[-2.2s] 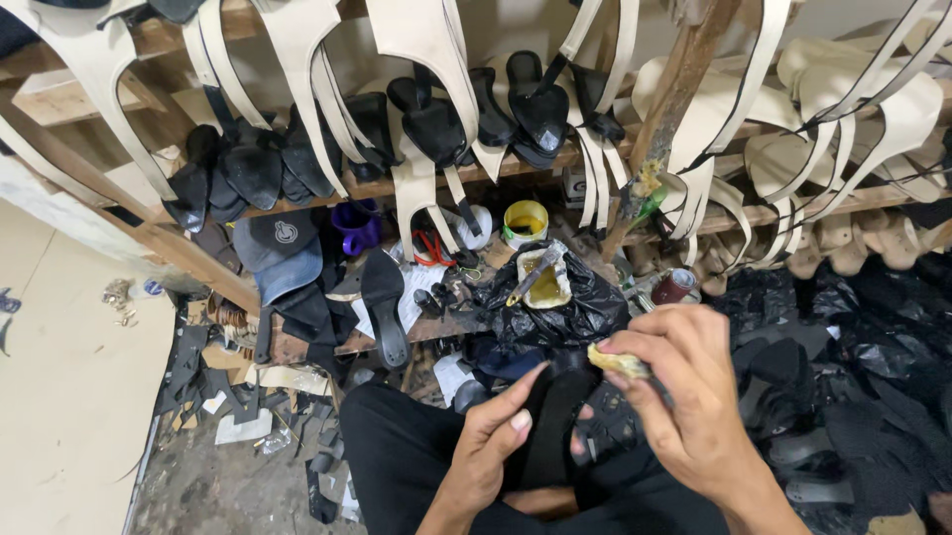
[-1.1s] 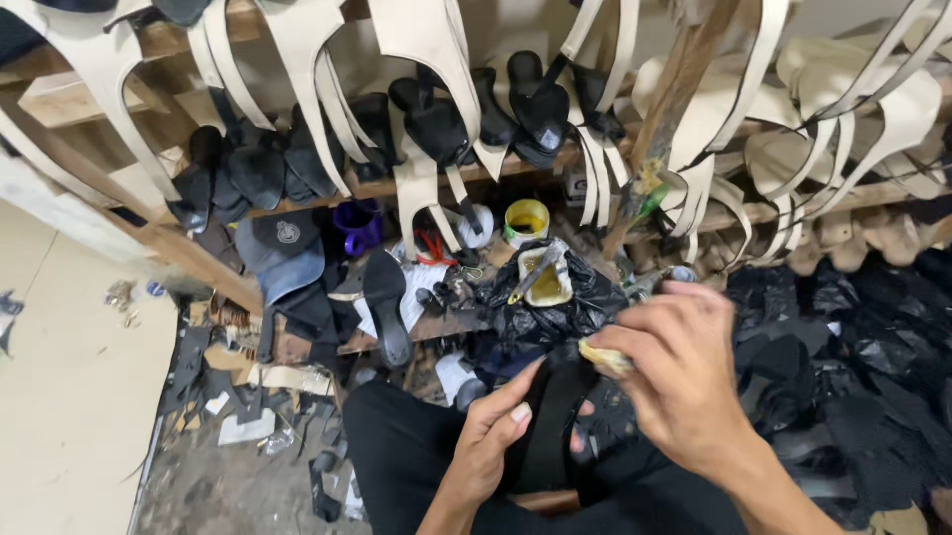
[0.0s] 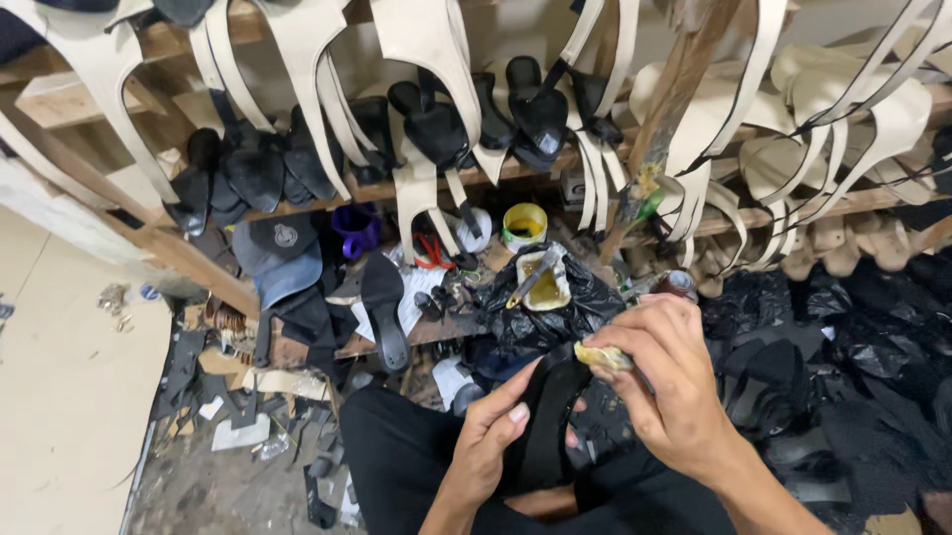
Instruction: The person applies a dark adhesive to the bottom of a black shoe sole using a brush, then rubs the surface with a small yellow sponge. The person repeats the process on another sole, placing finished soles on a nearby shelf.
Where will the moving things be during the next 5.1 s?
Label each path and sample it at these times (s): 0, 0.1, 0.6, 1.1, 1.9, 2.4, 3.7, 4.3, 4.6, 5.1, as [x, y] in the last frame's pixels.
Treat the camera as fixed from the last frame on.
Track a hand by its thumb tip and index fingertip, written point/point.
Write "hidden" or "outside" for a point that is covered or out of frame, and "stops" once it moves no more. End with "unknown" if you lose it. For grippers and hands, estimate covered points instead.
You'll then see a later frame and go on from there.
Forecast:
small yellow sponge: [602, 357] [637, 358] [655, 324] [602, 336] [590, 338] [606, 334] [578, 345] [597, 338] [574, 345] [621, 318]
left hand: [527, 410]/[551, 361] [527, 409]/[551, 360] [518, 403]/[552, 354] [513, 389]/[543, 343] [518, 392]/[543, 345] [512, 391]/[544, 346] stops
right hand: [614, 367]/[612, 342] [615, 363]/[615, 339] [640, 334]/[638, 307] [610, 346]/[624, 309] [605, 348]/[604, 320] [614, 345]/[620, 316] [609, 349]/[593, 323] [612, 344]/[594, 321] [615, 353]/[583, 321] [627, 330]/[630, 297]

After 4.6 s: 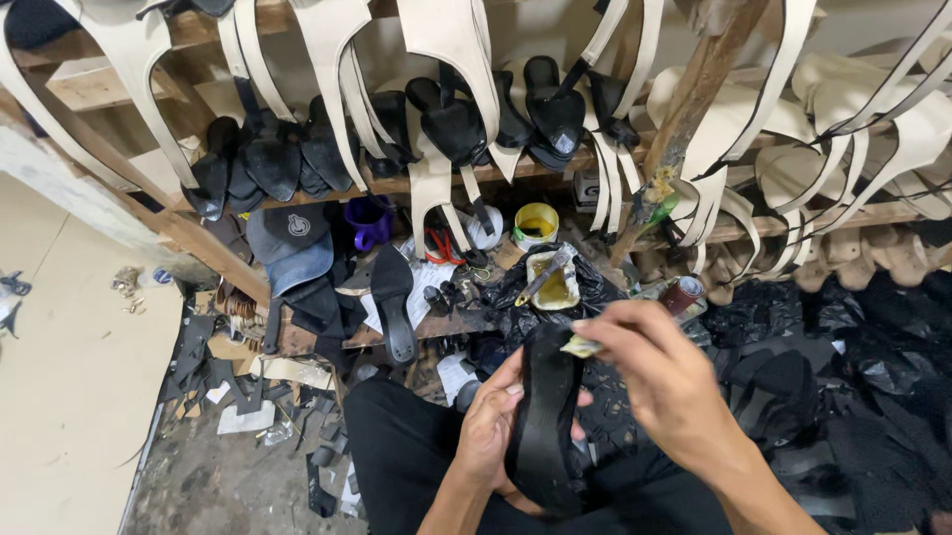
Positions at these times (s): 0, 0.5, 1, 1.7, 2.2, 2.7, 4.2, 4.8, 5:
black shoe sole: [546, 416] [541, 415] [545, 415] [550, 419] [549, 420] [540, 415] [478, 400] stops
small yellow sponge: [582, 345] [631, 320] [624, 340] [619, 330] [590, 353] [649, 329] [634, 278] [614, 274] [614, 274]
left hand: [517, 385]/[551, 340] [515, 383]/[549, 343] [514, 386]/[547, 341] [520, 389]/[550, 336] [522, 392]/[542, 333] [513, 387]/[543, 332] [430, 372]/[466, 345] [432, 395]/[449, 352] [442, 398]/[457, 353]
right hand: [622, 355]/[592, 321] [635, 332]/[639, 299] [617, 350]/[620, 323] [618, 348]/[636, 316] [602, 362]/[619, 340] [640, 350]/[663, 325] [631, 276]/[648, 271] [626, 261]/[635, 254] [626, 267]/[632, 255]

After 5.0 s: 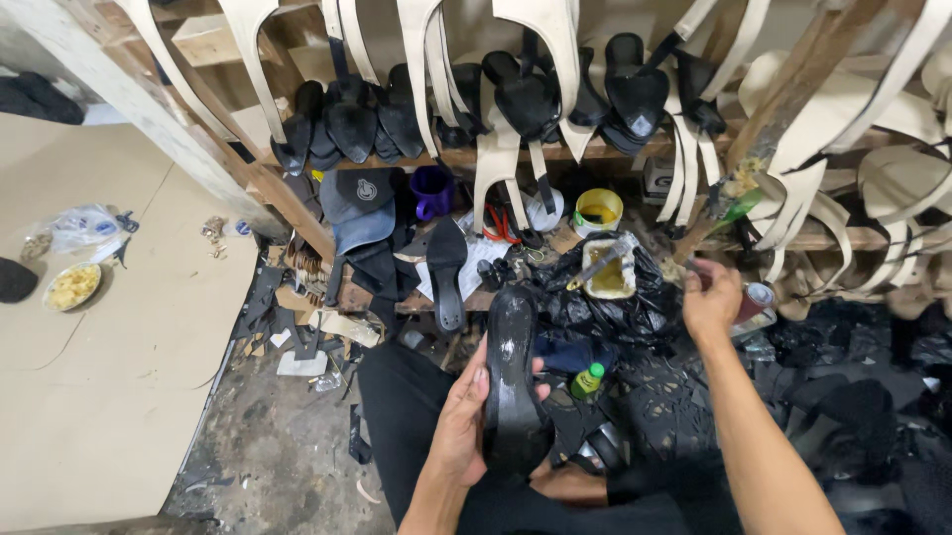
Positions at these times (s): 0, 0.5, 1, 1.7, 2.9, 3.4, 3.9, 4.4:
black shoe sole: [515, 382] [505, 386] [533, 319] [566, 309] [546, 345] [510, 383] [517, 381] [555, 362]
glue brush with yellow-tipped handle: [599, 265] [599, 265] [592, 267] [641, 240] [682, 250] [619, 264] [670, 247] [669, 318]
left hand: [481, 368]/[500, 329] [470, 349]/[505, 328] [507, 295]/[525, 273] [544, 282]/[572, 272] [523, 318]/[539, 294] [479, 368]/[507, 338] [485, 361]/[512, 334] [520, 349]/[544, 307]
right hand: [688, 267]/[696, 255] [650, 266]/[649, 255] [619, 268]/[606, 254] [647, 255]/[635, 229] [654, 260]/[657, 247] [617, 279]/[632, 276] [640, 278]/[657, 277] [624, 346]/[628, 324]

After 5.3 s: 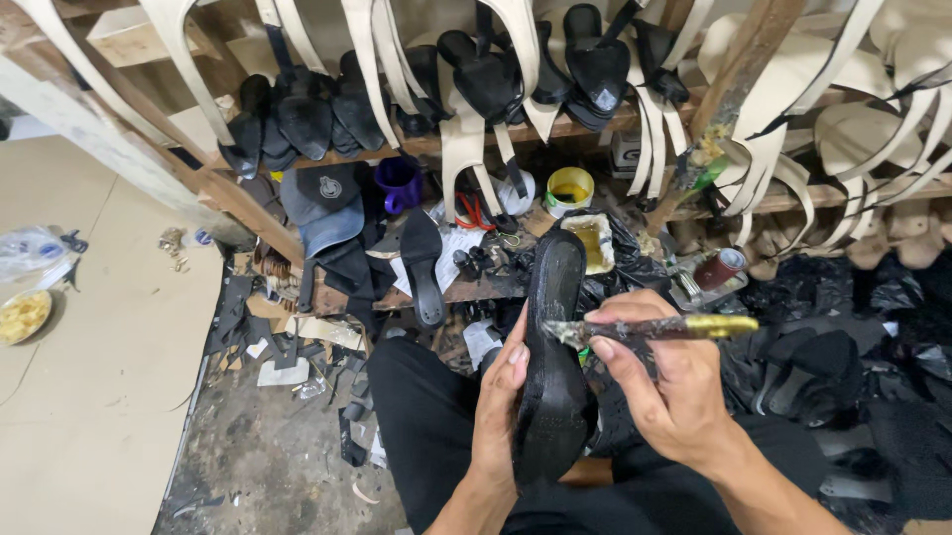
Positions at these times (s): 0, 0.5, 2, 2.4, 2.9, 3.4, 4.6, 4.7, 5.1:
black shoe sole: [553, 361] [567, 362] [542, 351] [527, 350] [474, 374] [503, 356] [542, 339] stops
glue brush with yellow-tipped handle: [650, 328] [671, 306] [623, 406] [634, 391] [604, 247] [639, 230] [610, 311] [603, 325] [609, 357]
left hand: [519, 354]/[544, 296] [529, 352]/[554, 298] [506, 321]/[522, 283] [491, 313]/[510, 285] [432, 346]/[474, 331] [471, 321]/[491, 303] [511, 298]/[527, 263] [510, 300]/[531, 276] [511, 284]/[535, 285]
right hand: [603, 332]/[603, 310] [614, 316]/[613, 295] [574, 383]/[578, 360] [594, 362]/[588, 346] [593, 256]/[610, 254] [610, 255]/[626, 254] [574, 328]/[569, 312] [567, 339]/[563, 323] [567, 368]/[563, 346]

